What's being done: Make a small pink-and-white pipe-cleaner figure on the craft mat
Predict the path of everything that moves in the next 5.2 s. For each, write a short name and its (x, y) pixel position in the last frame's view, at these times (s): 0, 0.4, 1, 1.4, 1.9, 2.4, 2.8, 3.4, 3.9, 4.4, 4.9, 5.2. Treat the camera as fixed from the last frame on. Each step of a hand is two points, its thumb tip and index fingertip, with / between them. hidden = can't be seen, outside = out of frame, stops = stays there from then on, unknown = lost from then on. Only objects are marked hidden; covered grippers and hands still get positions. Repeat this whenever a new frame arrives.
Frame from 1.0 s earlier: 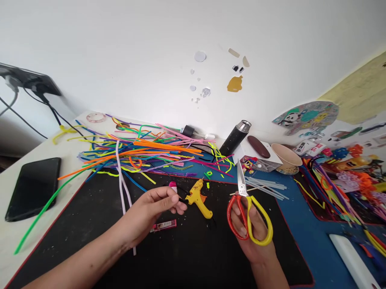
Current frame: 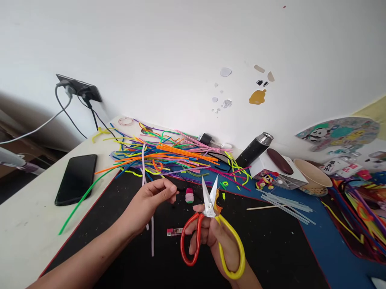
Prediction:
red and yellow handled scissors: (210, 220) (197, 227) (190, 228) (190, 228) (190, 227) (189, 226) (188, 228) (187, 231) (241, 221) (243, 216) stops
short black pipe cleaner: (180, 191) (180, 188) (179, 192) (180, 193) (179, 194) (179, 195) (179, 195) (174, 198) (173, 195) hidden hidden hidden
left hand: (178, 185)/(174, 196) (178, 183)/(172, 193) (179, 188)/(170, 197) (180, 190)/(171, 199) (179, 191)/(171, 201) (179, 191)/(172, 200) (179, 193)/(172, 201) (175, 196)/(169, 204) (169, 194)/(170, 198) (168, 190)/(170, 189) (181, 172)/(182, 173) (184, 172)/(183, 174)
right hand: (214, 216)/(195, 209) (189, 226)/(182, 222) (177, 228)/(175, 226) (177, 228)/(176, 227) (177, 226)/(176, 227) (177, 226)/(177, 226) (176, 226)/(178, 233) (175, 231)/(177, 240) (228, 220)/(230, 216) (246, 222)/(243, 210) (224, 225)/(219, 224) (212, 235)/(205, 232)

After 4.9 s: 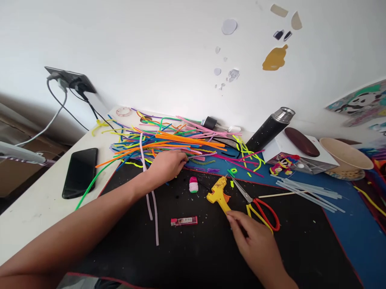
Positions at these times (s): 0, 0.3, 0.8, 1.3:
left hand: (183, 161)/(185, 162) (186, 160)/(186, 163) (186, 160)/(186, 162) (176, 189)/(174, 193)
right hand: (231, 217)/(226, 215) (218, 226)/(210, 223) (219, 225)/(212, 222) (220, 223)/(213, 221)

